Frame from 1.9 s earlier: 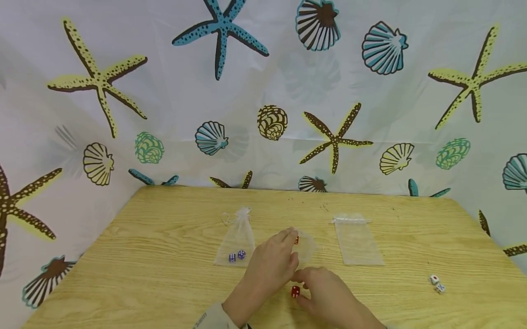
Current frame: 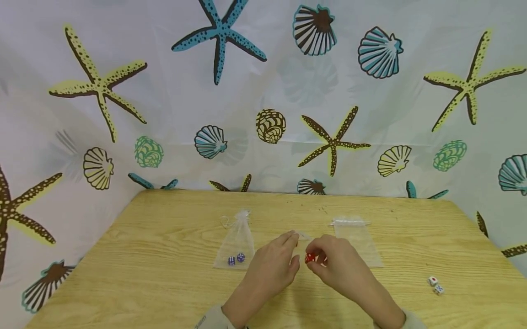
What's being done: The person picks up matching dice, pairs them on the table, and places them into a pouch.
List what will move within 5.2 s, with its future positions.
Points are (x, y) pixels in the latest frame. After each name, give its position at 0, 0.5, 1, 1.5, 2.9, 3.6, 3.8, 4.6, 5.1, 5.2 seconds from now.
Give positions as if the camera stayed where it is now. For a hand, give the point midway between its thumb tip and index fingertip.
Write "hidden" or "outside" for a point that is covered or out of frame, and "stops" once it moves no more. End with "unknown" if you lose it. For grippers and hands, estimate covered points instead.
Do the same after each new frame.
red die: (310, 258) (307, 248) (310, 250) hidden (303, 250) (302, 249) (301, 250) (298, 261) (304, 280) (302, 281)
red die: hidden hidden hidden hidden (287, 250) (288, 249) (286, 250) (283, 260) (288, 280) (288, 280)
sheer white drawstring pouch: (303, 246) (301, 242) (301, 245) (304, 246) (301, 244) (301, 244) (300, 244) (297, 250) (300, 262) (300, 263)
left hand: (282, 238) (281, 237) (280, 237) (281, 237) (269, 230) (258, 226) (255, 225) (242, 227) stops
right hand: (290, 251) (287, 241) (290, 243) (293, 244) (304, 232) (312, 229) (313, 229) (319, 231) stops

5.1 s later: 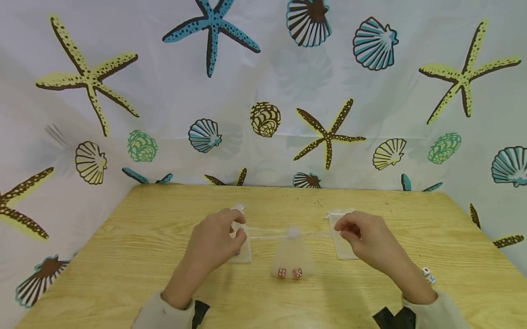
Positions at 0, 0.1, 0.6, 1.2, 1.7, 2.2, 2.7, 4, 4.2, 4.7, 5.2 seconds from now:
red die: (297, 273) (296, 274) (295, 269) (295, 268) (295, 262) (295, 261) (295, 261) (295, 261) (295, 261) (295, 261) hidden
red die: (282, 273) (282, 273) (283, 269) (282, 268) (283, 262) (283, 261) (283, 261) (283, 261) (283, 261) hidden hidden
sheer white drawstring pouch: (292, 256) (294, 258) (293, 243) (286, 235) (288, 234) (289, 234) (299, 231) stops
left hand: (232, 220) (233, 221) (233, 216) (235, 209) (238, 206) (242, 211) (241, 212) (292, 209) (300, 209) (315, 215) (328, 233)
right hand: (317, 226) (316, 225) (315, 219) (310, 209) (309, 205) (304, 209) (306, 208) (375, 238) (387, 245) (398, 255) (397, 261)

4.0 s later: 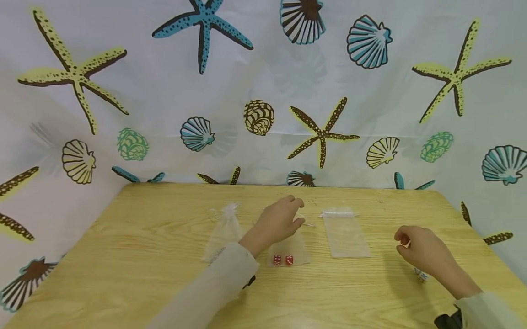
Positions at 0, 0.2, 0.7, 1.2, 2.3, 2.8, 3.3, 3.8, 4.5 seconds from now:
white die: (422, 276) (422, 276) (422, 276) hidden (425, 275) (415, 275) (381, 278) (342, 289) (323, 301)
left hand: (286, 208) (294, 208) (309, 214) (322, 232) (314, 242) stops
right hand: (368, 237) (380, 243) (390, 253) (390, 259) (392, 264) (383, 264) (352, 268) (320, 280) (299, 290)

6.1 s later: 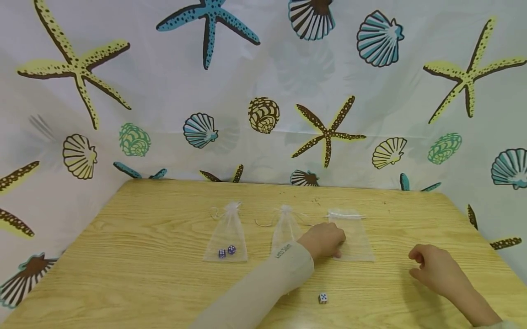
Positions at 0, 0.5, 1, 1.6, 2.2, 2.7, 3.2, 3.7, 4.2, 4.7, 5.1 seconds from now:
sheer white drawstring pouch: (352, 236) (352, 236) (352, 236) (352, 236) (352, 236) (352, 236) (351, 238) (352, 242) (353, 242) (351, 233) (344, 227)
white die: (424, 271) (424, 271) (423, 271) (389, 269) (347, 284) (330, 291) (328, 296) stops
left hand: (316, 243) (315, 243) (315, 244) (316, 243) (315, 243) (315, 244) (315, 243) (313, 239) (317, 236) (318, 222) (308, 214)
right hand: (379, 255) (393, 257) (392, 259) (361, 260) (323, 275) (308, 280) (309, 284) (315, 279) (324, 270) (333, 251) (330, 245)

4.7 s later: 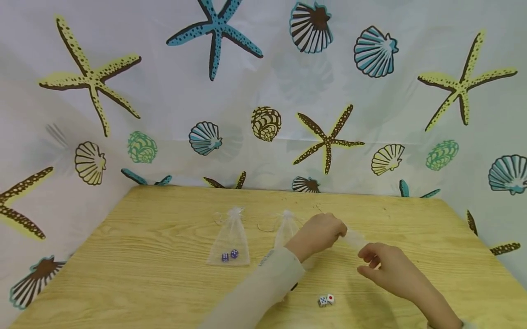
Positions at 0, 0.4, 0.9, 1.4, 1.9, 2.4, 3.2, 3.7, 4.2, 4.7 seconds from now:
sheer white drawstring pouch: (352, 238) (345, 232) (319, 218) (297, 228) (299, 240) (303, 241) (294, 243) (293, 242) (297, 248) (299, 243)
left hand: (319, 226) (310, 218) (284, 212) (267, 226) (271, 238) (276, 245) (260, 217) (263, 222) (271, 233) (279, 231)
right hand: (334, 254) (331, 248) (319, 240) (303, 220) (293, 217) (297, 217) (291, 219) (294, 219) (292, 230) (287, 227)

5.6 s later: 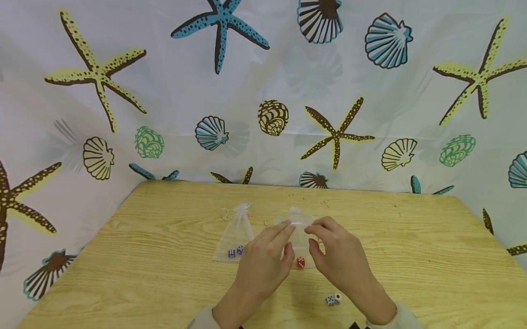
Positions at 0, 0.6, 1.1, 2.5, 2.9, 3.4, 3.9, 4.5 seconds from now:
sheer white drawstring pouch: (301, 236) (301, 240) (301, 241) (304, 242) (304, 243) (305, 243) (306, 248) hidden
white die: (338, 298) (338, 298) (338, 298) (335, 276) (325, 261) (311, 251) (311, 254) hidden
left hand: (276, 228) (278, 233) (280, 235) (281, 236) (280, 237) (283, 238) (285, 240) unknown
right hand: (291, 230) (302, 243) (311, 277) (311, 266) (302, 254) (292, 245) (293, 246) (295, 248)

